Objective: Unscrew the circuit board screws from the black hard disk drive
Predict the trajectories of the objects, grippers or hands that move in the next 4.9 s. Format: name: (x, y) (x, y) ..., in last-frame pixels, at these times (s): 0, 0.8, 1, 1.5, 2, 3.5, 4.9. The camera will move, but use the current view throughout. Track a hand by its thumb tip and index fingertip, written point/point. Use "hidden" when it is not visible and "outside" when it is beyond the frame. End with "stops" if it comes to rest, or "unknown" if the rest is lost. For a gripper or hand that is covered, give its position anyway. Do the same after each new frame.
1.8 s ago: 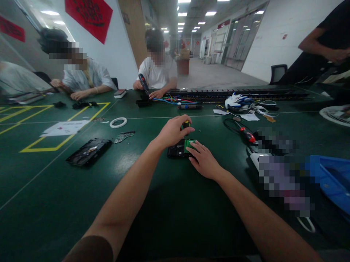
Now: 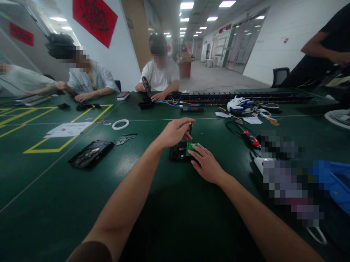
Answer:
left hand: (190, 123)/(197, 123) (196, 126)/(197, 126) (192, 124)/(196, 126) (192, 123)/(193, 125) (195, 126)/(193, 128) (192, 128)/(197, 122) (192, 129)/(197, 121)

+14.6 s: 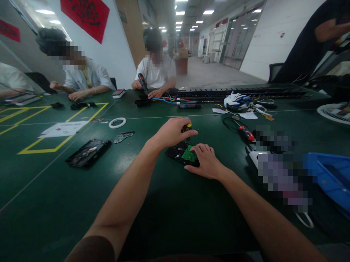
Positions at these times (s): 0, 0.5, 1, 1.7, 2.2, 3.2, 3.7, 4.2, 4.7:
black and yellow screwdriver: (186, 130) (186, 130) (185, 129) (183, 127) (182, 124) (181, 125) (182, 127) (186, 129) (187, 130)
left hand: (198, 132)/(190, 130) (197, 131)/(189, 130) (197, 131)/(188, 130) (194, 128)/(184, 128) (189, 127)/(187, 122) (183, 127)/(189, 121) (184, 130)/(189, 124) (188, 131)/(194, 126) (189, 132)/(195, 127)
right hand: (187, 166)/(191, 151) (187, 166)/(191, 151) (187, 166)/(189, 151) (187, 167)/(189, 152) (201, 135)/(201, 129) (203, 136)/(202, 137) (193, 141)/(193, 143) (201, 146)/(200, 148) (200, 147)/(199, 149)

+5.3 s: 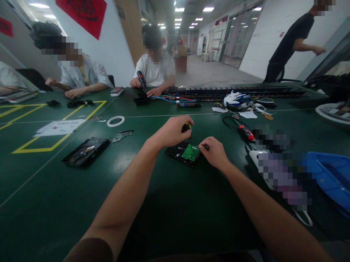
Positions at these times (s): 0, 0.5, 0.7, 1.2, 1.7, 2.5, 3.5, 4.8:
left hand: (188, 131)/(194, 126) (188, 131)/(194, 126) (188, 131)/(194, 126) (188, 130)/(194, 125) (189, 129)/(194, 125) (196, 122)/(202, 113) (195, 121)/(199, 112) (195, 121)/(198, 112)

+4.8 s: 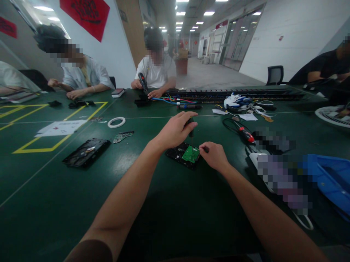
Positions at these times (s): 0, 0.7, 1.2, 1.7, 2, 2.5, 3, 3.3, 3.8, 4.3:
black and yellow screwdriver: (190, 127) (197, 132) (210, 133) (214, 132) (214, 133) (215, 133) stops
left hand: (195, 123)/(198, 114) (201, 129)/(205, 120) (195, 147)/(196, 133) (184, 171)/(188, 141) (189, 172)/(192, 140) (187, 170)/(191, 145) (195, 175)/(198, 155) (193, 174)/(199, 157) stops
right hand: (201, 148)/(199, 150) (199, 142)/(198, 136) (207, 136)/(209, 133) (209, 136)/(213, 130) (209, 136)/(212, 132) (209, 136)/(213, 134) (208, 138)/(218, 121) (208, 139)/(214, 123) (206, 139)/(212, 125) (206, 139)/(216, 124)

